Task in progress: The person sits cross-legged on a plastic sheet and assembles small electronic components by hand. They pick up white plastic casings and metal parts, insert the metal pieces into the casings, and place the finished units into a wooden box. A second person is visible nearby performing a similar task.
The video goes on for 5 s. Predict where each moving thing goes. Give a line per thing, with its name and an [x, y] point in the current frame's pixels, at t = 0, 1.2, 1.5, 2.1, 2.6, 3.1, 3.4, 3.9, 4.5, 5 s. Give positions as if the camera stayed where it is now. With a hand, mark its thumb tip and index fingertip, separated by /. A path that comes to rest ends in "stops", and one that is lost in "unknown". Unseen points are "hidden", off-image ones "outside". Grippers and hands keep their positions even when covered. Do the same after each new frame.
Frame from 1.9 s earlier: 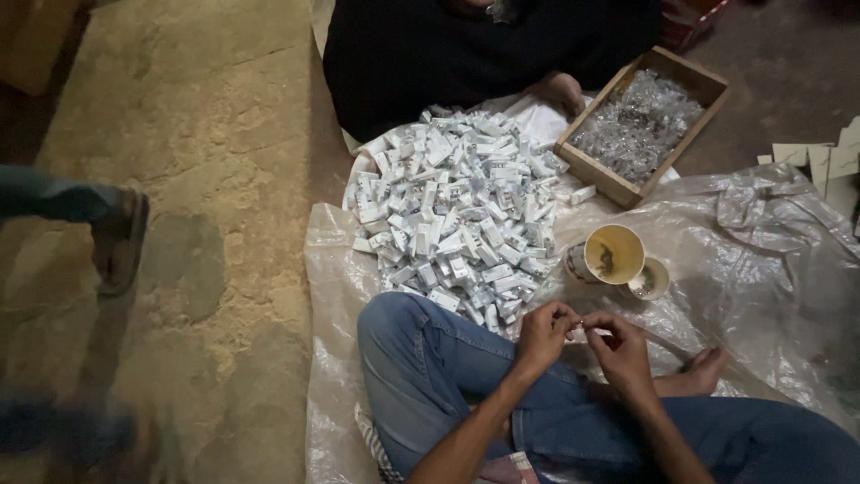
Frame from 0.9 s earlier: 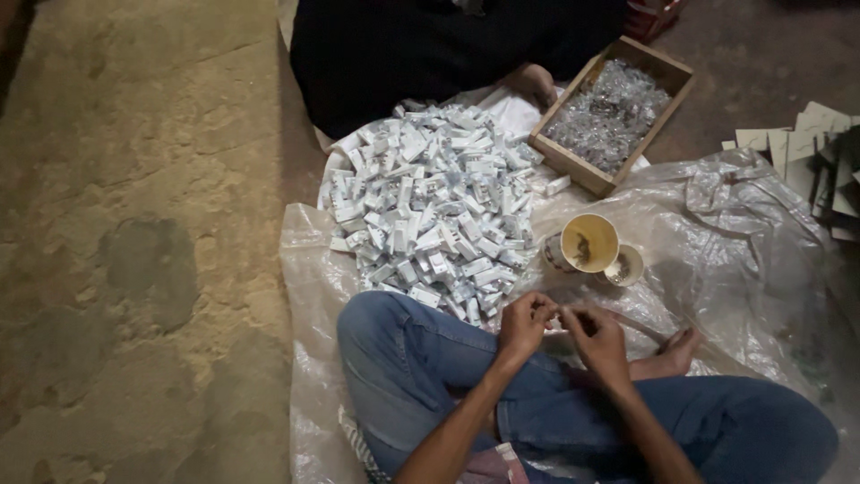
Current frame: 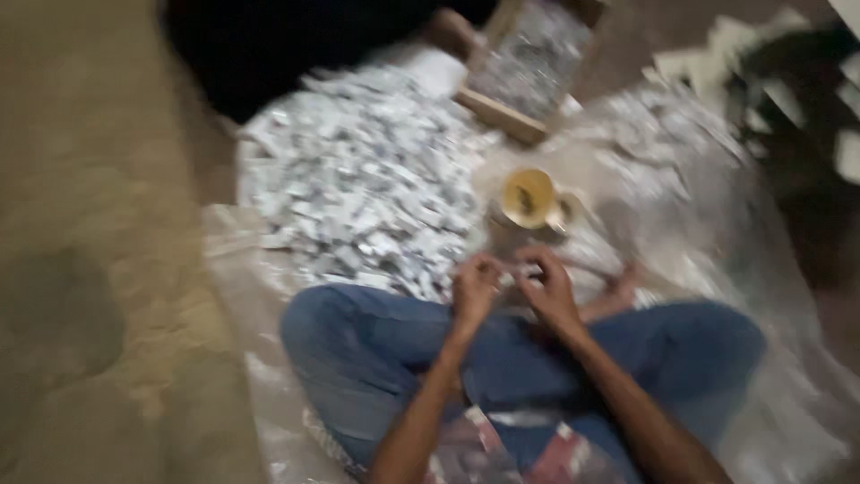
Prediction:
small metal contact piece: [511, 269] [513, 269] [508, 269] [513, 269] [512, 269] [507, 277] [512, 278] [562, 204] hidden hidden
left hand: [498, 266]/[501, 269] [503, 268]/[502, 271] [502, 269]/[502, 270] [502, 270]/[504, 271] [506, 269]/[504, 271] [497, 265]/[502, 289] [496, 265]/[504, 288] [481, 261]/[499, 276] [450, 257]/[470, 269] [458, 257]/[477, 271]
right hand: [516, 274]/[519, 261] [528, 273]/[528, 265] [519, 278]/[521, 269] [524, 274]/[528, 264] [520, 276]/[518, 268] [515, 285]/[519, 272] [519, 282]/[522, 272] [564, 206]/[571, 202] [542, 263]/[543, 253] [521, 280]/[520, 275]

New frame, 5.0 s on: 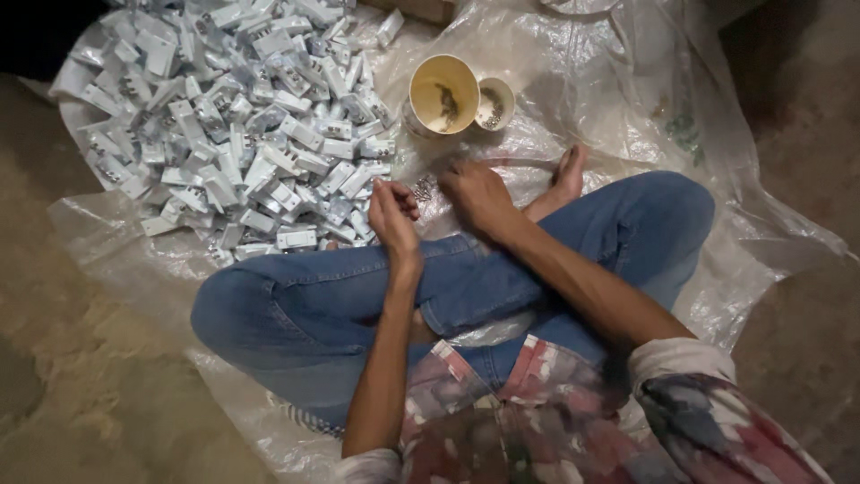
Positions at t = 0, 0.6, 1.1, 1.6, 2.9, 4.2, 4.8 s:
small metal contact piece: hidden [445, 183] [443, 184] [440, 181] [440, 178] [433, 187] [464, 135]
left hand: [375, 183]/[401, 192] [436, 186]/[427, 176] [436, 185]/[433, 181] [429, 183]/[431, 185] [432, 183]/[432, 183] [427, 179]/[434, 190] [416, 175]/[436, 194]
right hand: [451, 190]/[449, 185] [448, 189]/[454, 177] [450, 187]/[452, 176] [448, 181]/[447, 167] [450, 180]/[447, 169] [442, 191]/[438, 178] [465, 140]/[470, 125]

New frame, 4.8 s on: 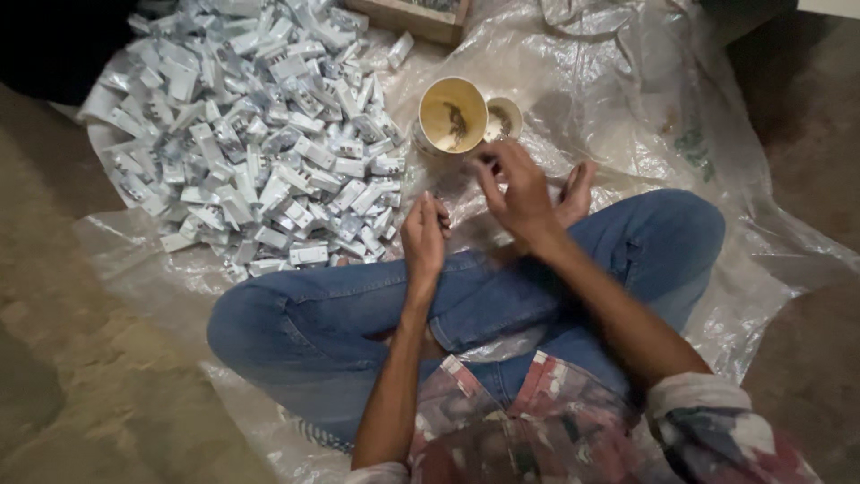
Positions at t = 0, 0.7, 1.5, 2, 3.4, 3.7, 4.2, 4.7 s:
small metal contact piece: [473, 160] [511, 113] hidden hidden hidden hidden hidden hidden
left hand: [425, 197]/[445, 215] [417, 195]/[436, 213] [361, 197]/[384, 208] [397, 192]/[407, 201] [437, 203]/[439, 199] [436, 201]/[437, 197] [436, 205]/[446, 209] [434, 204]/[441, 222]
right hand: [474, 165]/[480, 151] [519, 111]/[517, 99] [429, 198]/[426, 191] [437, 197]/[436, 183] [450, 204]/[448, 192] [449, 205]/[444, 191] [448, 210]/[444, 196] [449, 212]/[445, 199]

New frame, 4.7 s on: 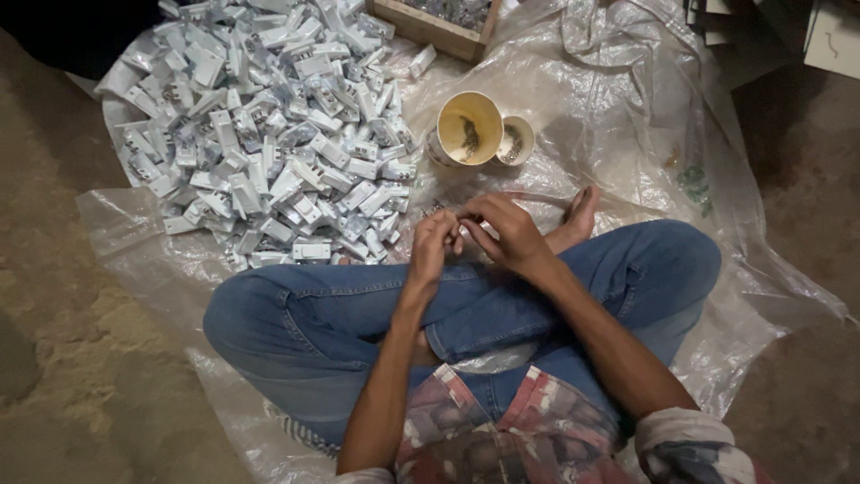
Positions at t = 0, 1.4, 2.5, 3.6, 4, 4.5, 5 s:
small metal contact piece: [458, 219] [476, 203] hidden hidden hidden hidden hidden
left hand: [450, 215]/[455, 233] [460, 204]/[466, 216] [394, 210]/[405, 214] [413, 215]/[421, 220] [457, 233]/[455, 217] [463, 232]/[460, 228] [462, 235]/[462, 225]
right hand: [467, 223]/[465, 210] [487, 204]/[487, 189] [442, 219]/[434, 201] [443, 219]/[445, 209] [468, 223]/[469, 226] stops

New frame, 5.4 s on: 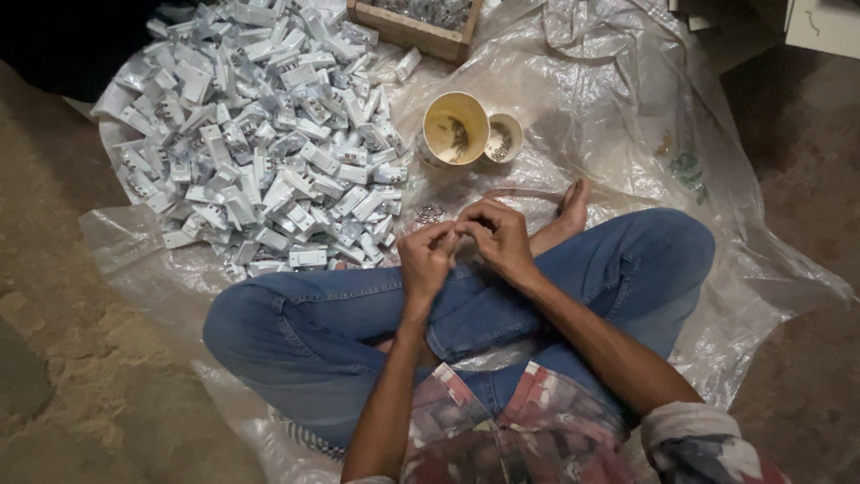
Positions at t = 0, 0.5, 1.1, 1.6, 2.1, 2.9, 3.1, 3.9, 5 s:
small metal contact piece: [454, 226] [454, 227] [450, 226] [449, 232] [449, 251] hidden hidden hidden hidden
left hand: [454, 232]/[457, 223] [448, 232]/[457, 233] [446, 228]/[449, 220] [446, 232]/[449, 225] [446, 258]/[454, 260] [463, 412]/[469, 409] [474, 381]/[475, 389] [465, 310]/[469, 295] [462, 286]/[472, 290]
right hand: [465, 224]/[463, 222] [462, 227]/[464, 219] [458, 229]/[460, 215] [459, 231]/[460, 219] [457, 248]/[457, 237] [505, 425]/[492, 431] [492, 369]/[487, 367] [481, 290]/[482, 282] [472, 295]/[475, 289]

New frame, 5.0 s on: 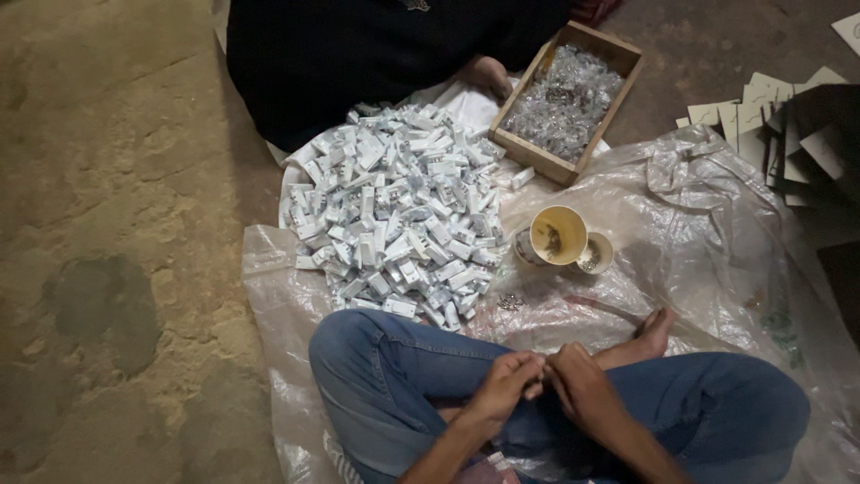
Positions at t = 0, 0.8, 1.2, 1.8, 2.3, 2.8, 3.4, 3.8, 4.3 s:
left hand: [539, 362]/[548, 370] [533, 369]/[529, 377] [538, 373]/[529, 383] [536, 303]/[539, 301] [541, 309]/[547, 303] [544, 301]/[544, 296] stops
right hand: [547, 372]/[551, 366] [557, 388]/[549, 371] [565, 386]/[563, 378] [550, 308]/[550, 296] [552, 310]/[556, 293] [556, 312]/[558, 293] [560, 310]/[564, 298] [554, 315]/[560, 299] [550, 322]/[552, 303]

